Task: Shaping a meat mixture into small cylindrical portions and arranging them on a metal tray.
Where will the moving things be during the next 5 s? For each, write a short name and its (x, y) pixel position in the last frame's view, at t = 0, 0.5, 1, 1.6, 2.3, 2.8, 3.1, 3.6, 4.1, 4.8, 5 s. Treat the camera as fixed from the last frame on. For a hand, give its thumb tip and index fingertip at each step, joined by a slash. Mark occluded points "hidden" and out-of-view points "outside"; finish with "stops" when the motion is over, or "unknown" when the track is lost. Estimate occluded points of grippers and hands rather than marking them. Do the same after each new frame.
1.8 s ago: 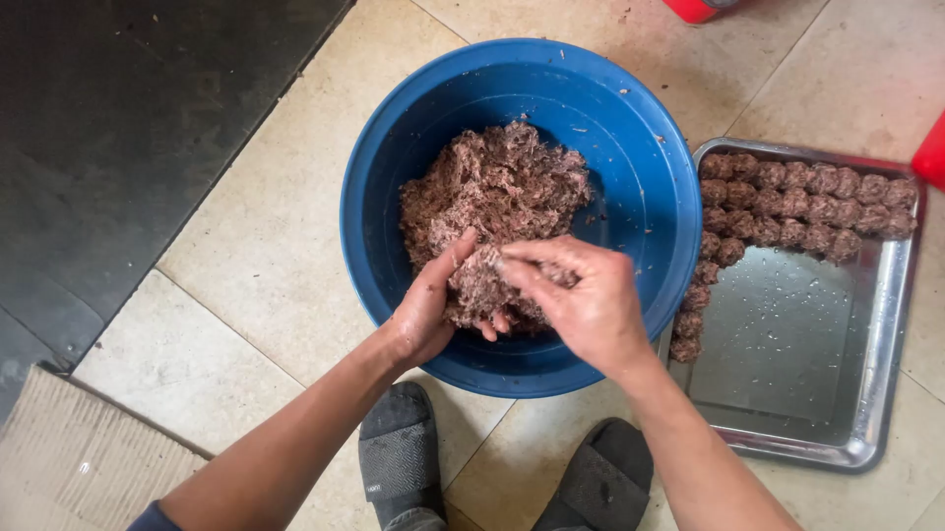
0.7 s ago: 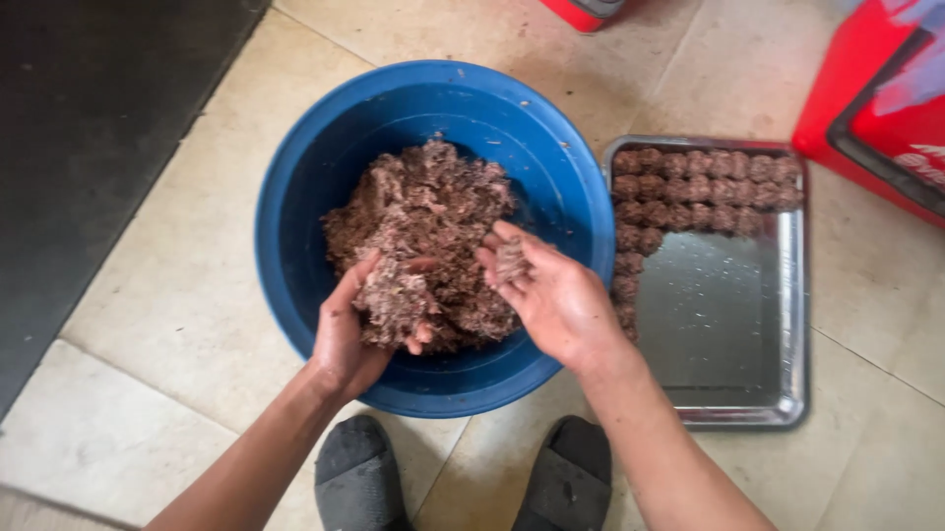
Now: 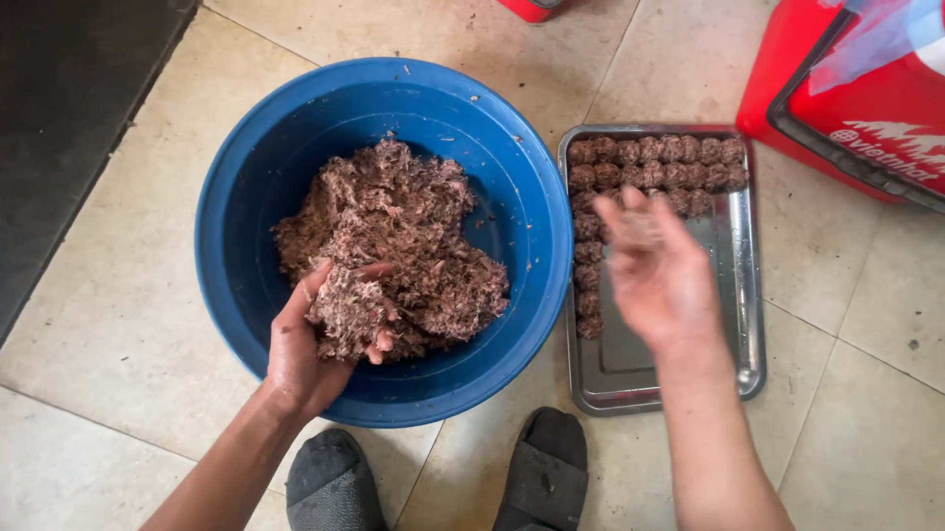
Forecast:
handful of meat mixture: (349, 313) (354, 315) (357, 313) (363, 310) (390, 327) (364, 313) (361, 311) (358, 311) (360, 313) (356, 315) (352, 315)
shaped meat portion: (635, 230) (653, 238) (639, 224) stops
shaped meat portion: hidden hidden hidden hidden (412, 285) (473, 264) (466, 269) (497, 254) (467, 266) (464, 267) (496, 276)
left hand: (321, 260)/(387, 264) (328, 262)/(393, 266) (331, 259)/(396, 266) (337, 267)/(393, 264) (385, 256)/(420, 285) (338, 255)/(394, 264) (326, 251)/(397, 262) (317, 251)/(395, 261) stops
right hand: (665, 200)/(632, 198) (655, 236)/(666, 221) (653, 234)/(664, 214) (441, 238)/(426, 209) (355, 278)/(404, 312) (461, 213)/(472, 256) (466, 196)/(475, 263) (501, 212)/(479, 235) (502, 207)/(440, 228) (496, 215)/(440, 232) (505, 218)/(473, 262)

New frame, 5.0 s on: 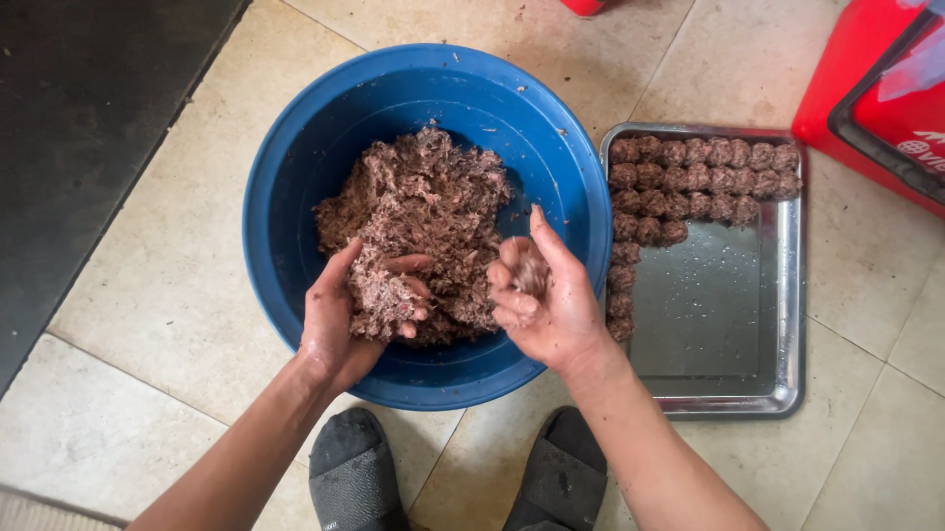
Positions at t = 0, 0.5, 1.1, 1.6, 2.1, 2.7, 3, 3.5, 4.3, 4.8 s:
handful of meat mixture: (381, 299) (381, 298) (375, 296) (391, 298) (409, 289) (416, 316) (402, 297) (393, 308) stops
shaped meat portion: (529, 270) (751, 253) (771, 206) (765, 205) stops
shaped meat portion: hidden hidden hidden hidden hidden (429, 274) (508, 257) (486, 273) (471, 266) (497, 262)
left hand: (353, 234)/(425, 254) (356, 237)/(425, 256) (352, 236)/(420, 256) (374, 243)/(430, 256) (376, 234)/(427, 228) (411, 244)/(449, 285) (377, 243)/(436, 260) (369, 239)/(434, 273) (416, 282)/(416, 271) (402, 269)/(418, 260)
right hand: (544, 212)/(510, 254) (780, 216)/(751, 222) (779, 226)/(785, 197) (792, 198)/(802, 172) (432, 289)/(419, 217) (388, 274)/(419, 277) (535, 179)/(489, 207) (501, 202)/(509, 266) (476, 266)/(463, 235) (512, 195)/(497, 234)

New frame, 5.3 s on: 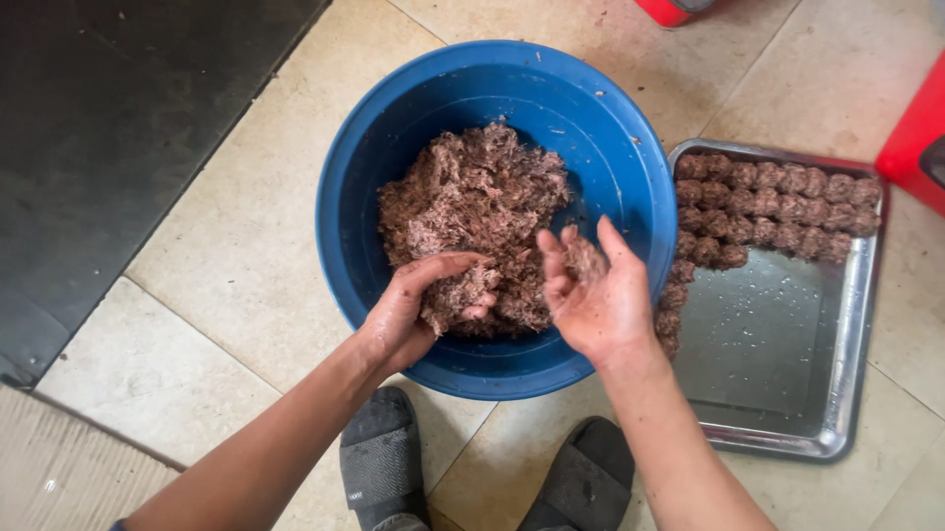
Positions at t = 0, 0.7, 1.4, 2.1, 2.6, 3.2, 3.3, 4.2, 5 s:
handful of meat mixture: (458, 295) (458, 298) (430, 298) (445, 292) (535, 268) (482, 306) (482, 307) (450, 272) (448, 273)
shaped meat portion: (583, 261) (670, 261) (859, 289) (861, 261) (863, 243) stops
shaped meat portion: hidden hidden hidden hidden hidden hidden hidden (504, 253) (547, 258)
left hand: (466, 260)/(483, 257) (452, 267)/(481, 265) (429, 267)/(456, 268) (432, 263)/(460, 266) (445, 224)/(482, 246) (463, 242)/(502, 286) (473, 261)/(499, 297) (481, 269)/(479, 253) (465, 255)/(470, 247)
right hand: (606, 218)/(571, 232) (735, 214)/(704, 236) (919, 263)/(901, 284) (867, 245)/(893, 223) (550, 244)/(523, 237) (481, 241)/(504, 284) (471, 257)/(490, 270) (476, 279)/(484, 240) (568, 193)/(573, 255)

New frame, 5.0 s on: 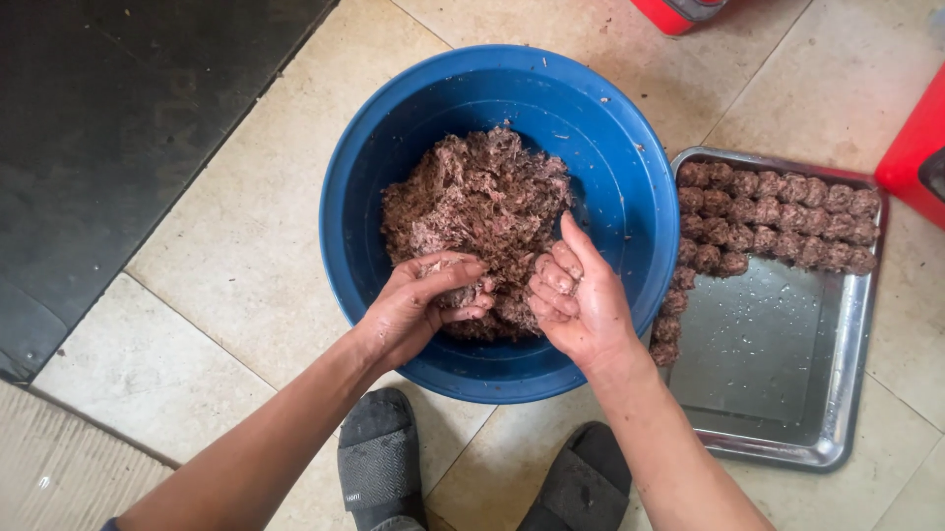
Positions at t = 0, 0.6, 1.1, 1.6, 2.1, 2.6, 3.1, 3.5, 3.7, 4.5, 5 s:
handful of meat mixture: (459, 289) (452, 294) (491, 304) (439, 267) (456, 276) (453, 286) (463, 302) stops
shaped meat portion: (558, 277) (572, 277) (532, 292) (548, 283) (519, 285) (555, 290) (579, 274) (597, 275) (610, 263) (829, 330) (774, 282)
left hand: (477, 272)/(481, 263) (481, 273)/(484, 275) (535, 318)/(533, 284) (486, 273)/(478, 257) (494, 283)/(494, 269) (485, 285)/(481, 275) (468, 270)/(490, 277) (471, 274)/(494, 279) (467, 276)/(492, 281) (469, 272)/(489, 280) (459, 274)/(489, 285)
right hand: (580, 214)/(584, 274) (587, 221)/(559, 253) (556, 236)/(503, 247) (581, 227)/(534, 261) (528, 258)/(506, 258) (574, 225)/(546, 267) (599, 238)/(568, 251) (628, 227)/(595, 253) (639, 241)/(604, 223) (880, 295)/(846, 310) (782, 296)/(783, 278)

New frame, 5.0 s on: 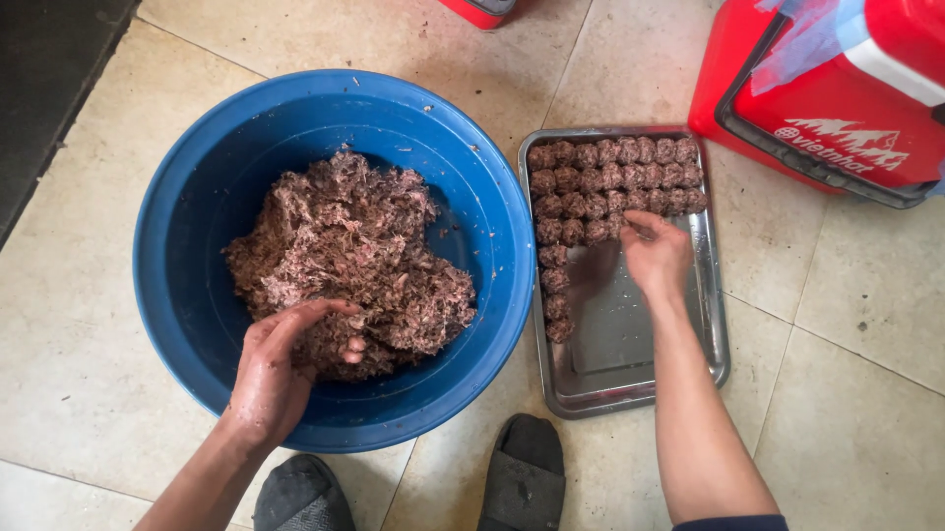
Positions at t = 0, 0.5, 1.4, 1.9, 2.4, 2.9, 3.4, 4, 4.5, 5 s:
handful of meat mixture: (325, 339) (383, 311) hidden hidden hidden hidden hidden hidden hidden hidden
shaped meat portion: (620, 224) (599, 222) stops
shaped meat portion: hidden hidden (360, 308) (430, 271) (421, 290) (427, 296) (531, 282) (640, 233) (607, 224) (607, 224)
shaped meat portion: hidden hidden hidden (319, 332) (320, 335) (315, 340) (310, 336) (311, 331) (308, 330) (193, 297)
left hand: (311, 309)/(350, 309) (312, 272)/(402, 272) (315, 281)/(367, 345) (310, 279)/(331, 302) (315, 283)/(335, 302) (311, 286)/(331, 308) (308, 287)/(329, 306) (303, 291)/(323, 306) (293, 293)/(324, 306) (101, 273)/(199, 262)
right hand: (629, 235)/(625, 219) (361, 355)/(357, 275) (316, 282)/(344, 316) (439, 211)/(421, 262) (418, 218)/(440, 280) (427, 226)/(436, 286) (547, 211)/(543, 260) (648, 216)/(635, 226) (663, 227)/(662, 210) (283, 314)/(250, 273)

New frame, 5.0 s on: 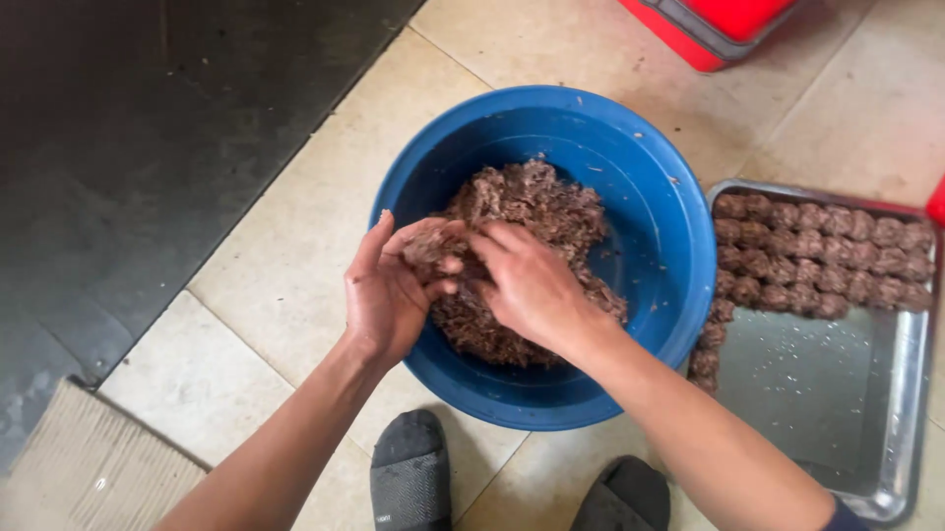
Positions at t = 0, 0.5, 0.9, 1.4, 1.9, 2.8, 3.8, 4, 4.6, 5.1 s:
shaped meat portion: (431, 248) (421, 243) (475, 260) (528, 282) (584, 275) (583, 294) (571, 291) (584, 292) (591, 294) (545, 307)
left hand: (384, 209)/(442, 221) (379, 209)/(429, 205) (441, 220)/(487, 226) (510, 272)/(503, 256) (485, 255)/(486, 251) (486, 271)/(507, 248) (500, 273)/(512, 279) (493, 273)/(507, 278) (483, 267)/(499, 274) (536, 307)/(524, 294)
right hand: (477, 286)/(464, 243) (481, 283)/(477, 248) (522, 268)/(510, 246) (495, 308)/(501, 254) (603, 245)/(575, 256) (612, 243)/(582, 282) (575, 258)/(551, 264) (586, 257)/(575, 248) (612, 254)/(570, 260) (542, 271)/(512, 267)

